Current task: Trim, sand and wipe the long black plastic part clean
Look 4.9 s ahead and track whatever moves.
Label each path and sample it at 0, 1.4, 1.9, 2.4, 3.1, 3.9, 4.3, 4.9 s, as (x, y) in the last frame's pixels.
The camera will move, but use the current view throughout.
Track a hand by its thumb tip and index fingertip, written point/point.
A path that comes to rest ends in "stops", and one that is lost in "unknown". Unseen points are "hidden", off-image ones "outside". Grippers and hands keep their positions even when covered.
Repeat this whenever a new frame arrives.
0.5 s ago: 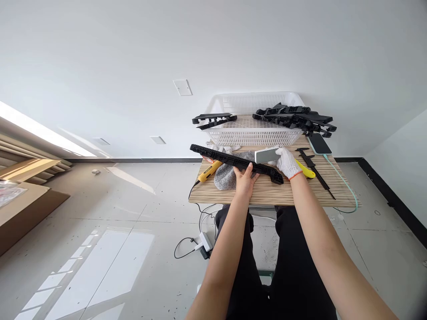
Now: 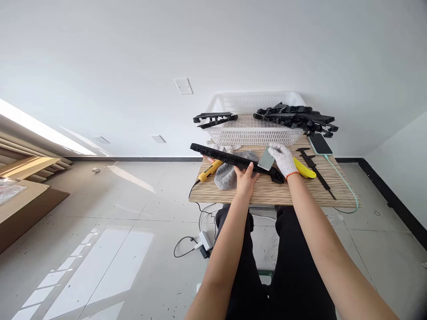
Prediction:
white and grey sanding block: (268, 159) (264, 160) (264, 160) (265, 162) (263, 162) (263, 165) (264, 167) (262, 172)
right hand: (267, 151)/(267, 147) (265, 158)/(266, 147) (265, 157)/(264, 150) (264, 158)/(262, 149) (263, 159)/(261, 151) (262, 161)/(260, 155) (263, 160)/(261, 155) (267, 168)/(266, 162)

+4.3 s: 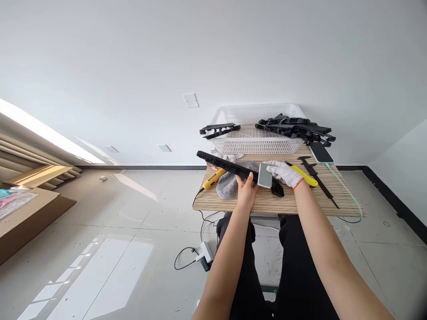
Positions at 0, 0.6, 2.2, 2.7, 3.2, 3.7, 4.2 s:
long black plastic part: (241, 172) (240, 175) (251, 154) (251, 155) (249, 156) stops
left hand: (252, 171)/(240, 168) (251, 177)/(243, 171) (250, 168)/(257, 168) (250, 169)/(257, 170) unknown
right hand: (264, 168)/(262, 163) (268, 175)/(268, 169) (262, 183)/(264, 182) (259, 180)/(262, 181) (261, 179)/(265, 180) stops

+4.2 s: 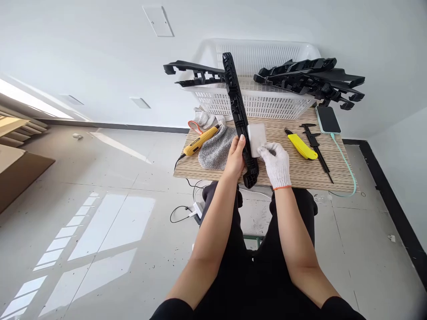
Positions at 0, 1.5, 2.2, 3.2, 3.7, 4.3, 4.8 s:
white and grey sanding block: (258, 140) (258, 143) (263, 139) (265, 138) (264, 139) (267, 137) (270, 137)
right hand: (258, 147)/(262, 147) (263, 148)/(267, 148) (265, 146)/(268, 146) (265, 145)/(269, 145) (266, 145)/(270, 146) (267, 144)/(271, 146) (268, 145)/(273, 147)

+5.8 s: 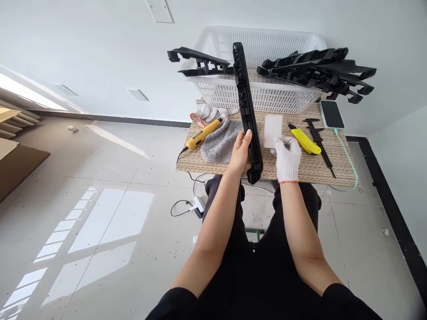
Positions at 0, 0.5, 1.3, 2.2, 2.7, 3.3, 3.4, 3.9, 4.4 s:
long black plastic part: (247, 112) (247, 112) (245, 111) (247, 114) (247, 113) (246, 114) (246, 113) (249, 127) (259, 140)
white and grey sanding block: (273, 132) (272, 132) hidden (269, 134) (272, 131) (275, 131) (267, 133) (274, 133) (293, 138)
left hand: (250, 131)/(252, 130) (250, 130)/(253, 132) (251, 130)/(253, 131) (253, 131)/(254, 133) (253, 131)/(254, 133) (254, 131)/(254, 133) (254, 131)/(255, 133) (254, 131)/(259, 134) (266, 138)/(263, 142)

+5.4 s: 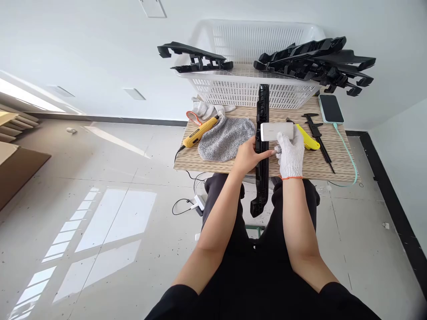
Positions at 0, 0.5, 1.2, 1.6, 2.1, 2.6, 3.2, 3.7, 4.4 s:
white and grey sanding block: (277, 132) (281, 131) (266, 134) (273, 131) (276, 131) (275, 127) (272, 129) (266, 134) (268, 133)
left hand: (275, 150)/(266, 144) (275, 150)/(267, 141) (273, 146)/(269, 140) (275, 145)/(265, 151) stops
right hand: (278, 132)/(283, 130) (281, 130)/(284, 131) (280, 128)/(280, 132) (279, 129)/(281, 135) (281, 127)/(282, 134) (283, 125)/(283, 133) (283, 125)/(286, 132) (277, 129)/(279, 136) (277, 130)/(280, 136)

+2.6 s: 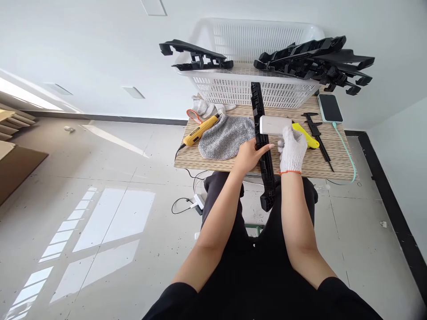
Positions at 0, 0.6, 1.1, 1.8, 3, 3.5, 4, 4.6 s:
white and grey sanding block: (276, 125) (272, 127) (266, 132) (268, 132) (280, 125) (281, 125) (276, 132) (274, 126)

